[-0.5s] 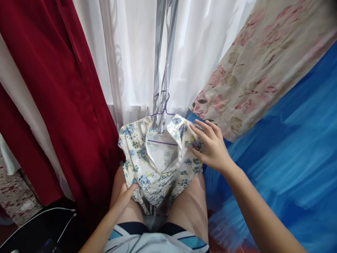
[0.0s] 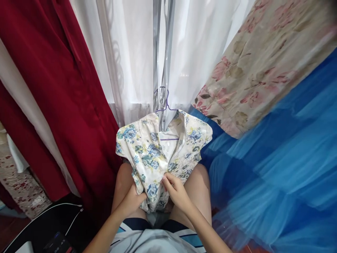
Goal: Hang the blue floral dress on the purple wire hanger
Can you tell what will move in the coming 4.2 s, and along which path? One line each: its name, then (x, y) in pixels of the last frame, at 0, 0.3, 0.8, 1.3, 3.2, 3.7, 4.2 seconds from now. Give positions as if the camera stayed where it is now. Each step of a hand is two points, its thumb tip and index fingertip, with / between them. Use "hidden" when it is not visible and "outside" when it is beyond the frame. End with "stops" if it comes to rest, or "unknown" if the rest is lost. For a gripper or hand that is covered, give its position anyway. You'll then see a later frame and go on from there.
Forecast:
blue floral dress: (157, 160) (158, 158) (170, 153) (158, 150) (194, 155) (176, 194) (176, 189)
left hand: (150, 191)/(151, 177) (152, 193)/(152, 177) (160, 184)/(157, 176) (166, 181)/(167, 184) (187, 167)/(191, 168) (176, 171)/(178, 178) (136, 172)/(137, 174)
right hand: (163, 176)/(164, 186) (164, 177)/(167, 183) (162, 181)/(166, 187) (172, 126)/(174, 132) (179, 174)/(180, 174) (190, 166)/(173, 176) (202, 179)/(196, 174)

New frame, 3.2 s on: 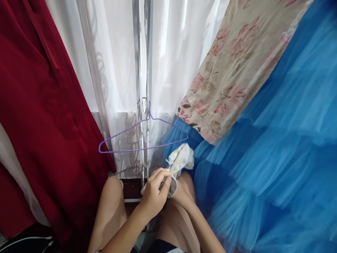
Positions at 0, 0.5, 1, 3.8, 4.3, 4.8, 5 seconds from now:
blue floral dress: (176, 165) (158, 211) (159, 204) hidden hidden (150, 163) (150, 161)
purple wire hanger: (146, 132) (146, 132) (146, 132) hidden hidden (147, 122) (151, 113)
left hand: (168, 179)/(173, 180) (158, 185)/(161, 192) (118, 188)/(119, 191) unknown
right hand: (163, 186)/(164, 187) (172, 177)/(156, 190) (183, 191)/(178, 186) unknown

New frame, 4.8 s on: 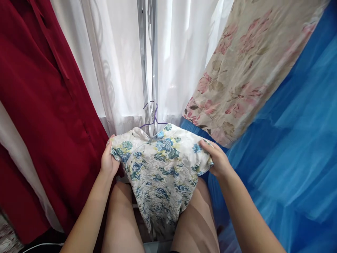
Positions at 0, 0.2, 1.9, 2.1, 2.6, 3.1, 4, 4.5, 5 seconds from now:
blue floral dress: (161, 169) (161, 167) (141, 179) (139, 178) (145, 179) (147, 173) (145, 171) (150, 177) (147, 162)
purple wire hanger: (156, 126) (161, 118) (148, 137) stops
left hand: (112, 141)/(115, 136) (123, 140)/(104, 122) unknown
right hand: (202, 140)/(193, 140) (209, 132)/(201, 134) (160, 196)/(154, 192) (154, 197)/(152, 194) (162, 189)/(166, 200) (152, 203)/(154, 208) (152, 132)/(151, 138) (152, 140)/(154, 146) (152, 161)/(156, 166)

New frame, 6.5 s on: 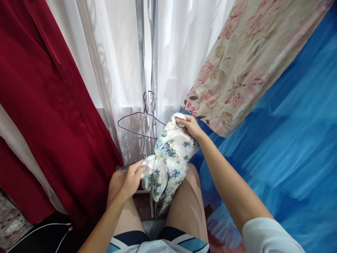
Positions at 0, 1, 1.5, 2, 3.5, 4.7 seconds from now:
blue floral dress: (170, 158) (152, 155) (151, 159) (149, 158) (150, 158) (152, 164)
purple wire hanger: (144, 124) (143, 118) (144, 120) (145, 118) (168, 120) (159, 124)
left hand: (145, 167)/(148, 171) (115, 127)/(117, 129) (117, 116)/(118, 113) (127, 117)/(127, 123) unknown
right hand: (176, 123)/(176, 124) (162, 127)/(159, 128) (163, 125)/(161, 129) (183, 126)/(173, 132) (185, 142)/(187, 122) (163, 185)/(165, 198)

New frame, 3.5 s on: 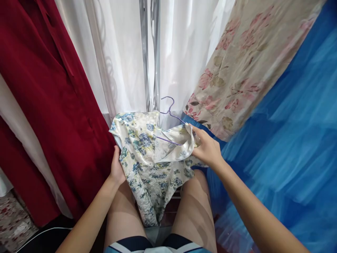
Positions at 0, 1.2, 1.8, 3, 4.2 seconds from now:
blue floral dress: (154, 162) (156, 167) (162, 162) (160, 164) (181, 152)
purple wire hanger: (170, 125) (162, 129) stops
right hand: (187, 146)/(189, 127) (167, 188)/(169, 201) (161, 195)/(162, 206) (161, 139)/(162, 145) unknown

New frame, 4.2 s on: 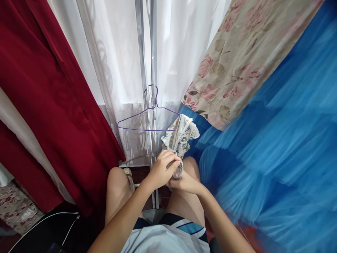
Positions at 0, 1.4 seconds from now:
blue floral dress: (178, 139) (149, 160)
left hand: (179, 162)/(182, 163) (120, 140)/(119, 140)

